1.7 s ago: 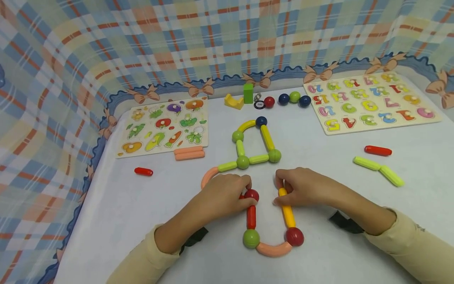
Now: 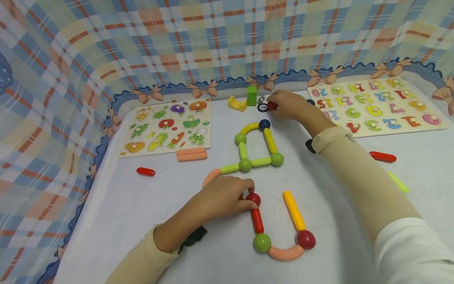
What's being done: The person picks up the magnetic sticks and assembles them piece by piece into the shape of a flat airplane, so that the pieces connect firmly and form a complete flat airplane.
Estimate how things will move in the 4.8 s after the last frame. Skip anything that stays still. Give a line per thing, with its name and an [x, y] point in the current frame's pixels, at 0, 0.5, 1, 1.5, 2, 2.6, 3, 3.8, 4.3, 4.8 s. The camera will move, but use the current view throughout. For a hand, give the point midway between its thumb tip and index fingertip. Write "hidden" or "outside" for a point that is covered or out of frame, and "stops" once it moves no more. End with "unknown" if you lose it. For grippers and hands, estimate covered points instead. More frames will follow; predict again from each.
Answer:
long orange-yellow stick: [294, 211] [294, 211] [295, 210] [295, 212] [297, 215] [296, 219] stops
red magnetic ball: [272, 106] [292, 130] [300, 176] [290, 183] [291, 188] [290, 191] [293, 193] [292, 191] stops
short red stick: [145, 171] [145, 171] [145, 171] [145, 171] [145, 171] [145, 171] [145, 171] [153, 172] [241, 190] [271, 196]
left hand: [255, 201] [255, 201] [295, 223] [297, 229] [298, 230] [259, 203] [248, 192] [159, 174] [242, 192] [271, 198]
right hand: [272, 108] [287, 136] [293, 173] [285, 179] [285, 184] [289, 191] stops

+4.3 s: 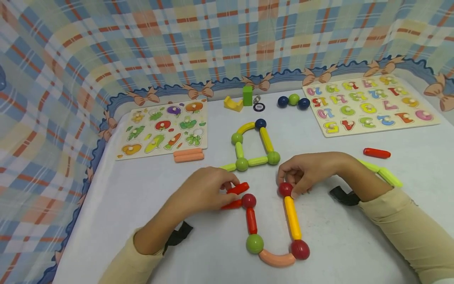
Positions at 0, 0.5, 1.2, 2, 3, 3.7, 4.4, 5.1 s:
short red stick: [238, 189] [268, 194] stops
straight pink stick: [188, 152] [188, 152] [188, 152] [188, 152] [256, 150] [301, 161] stops
left hand: [239, 191] [268, 197] [262, 204] [229, 167] [253, 155] [296, 159] [260, 151] [201, 155]
right hand: [288, 191] [287, 190] [286, 191] [292, 181] [315, 169] [321, 161] stops

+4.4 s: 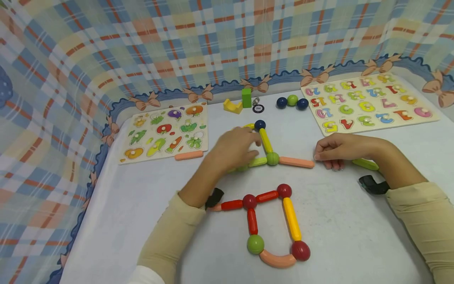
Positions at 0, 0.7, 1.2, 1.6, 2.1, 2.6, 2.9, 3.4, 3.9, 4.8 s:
straight pink stick: [297, 163] [297, 163] [297, 163] [297, 163] [297, 163] [297, 163] [299, 162] [298, 162] [298, 160] [307, 162]
straight pink stick: [189, 155] [195, 155] [297, 168] [314, 176] [310, 177] [304, 180] [304, 180] [304, 180] [304, 180] [304, 175]
green magnetic ball: [292, 100] [292, 100] [292, 100] [292, 100] [292, 100] [292, 100] [292, 103] [315, 131] [321, 161] [320, 163]
left hand: [259, 151] [202, 157] [292, 174] [311, 179] [310, 178] [301, 168] [293, 164] [292, 163] [293, 162] [298, 181]
right hand: [318, 160] [318, 160] [318, 158] [318, 158] [308, 114] [292, 100] [291, 102] [311, 133] [319, 162] [318, 164]

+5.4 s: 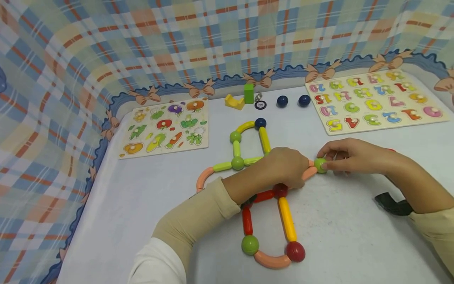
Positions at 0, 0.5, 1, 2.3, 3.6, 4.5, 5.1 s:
short lime green stick: [370, 164] [370, 164] [347, 153] [330, 152] [330, 152] [332, 150] [334, 154]
short lime green stick: [392, 175] [392, 175] hidden [346, 170] [342, 170] stops
dark blue magnetic ball: [304, 100] [304, 100] [304, 100] [304, 100] [304, 100] [350, 140] [344, 146]
left hand: [300, 180] [301, 180] [304, 179] [303, 182] [303, 183] [326, 159] [329, 160]
right hand: [321, 163] [363, 154] [339, 160] [349, 174] [309, 103] [343, 140] [340, 145]

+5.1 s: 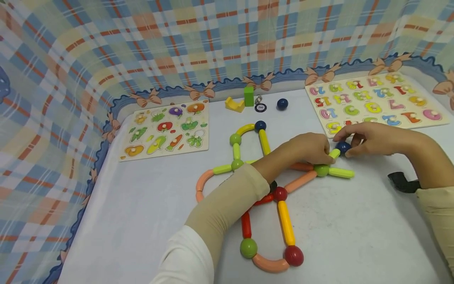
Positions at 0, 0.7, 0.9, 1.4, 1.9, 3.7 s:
straight pink stick: [301, 181] [301, 181] [300, 183] [309, 177] hidden hidden
dark blue magnetic ball: [282, 104] [282, 104] [282, 104] [281, 104] [302, 104] [362, 177]
left hand: [328, 162] [324, 169] [315, 176] [312, 181] [323, 176] [336, 174]
right hand: [339, 148] [337, 123] [318, 107] [282, 107] [296, 108] [377, 151]

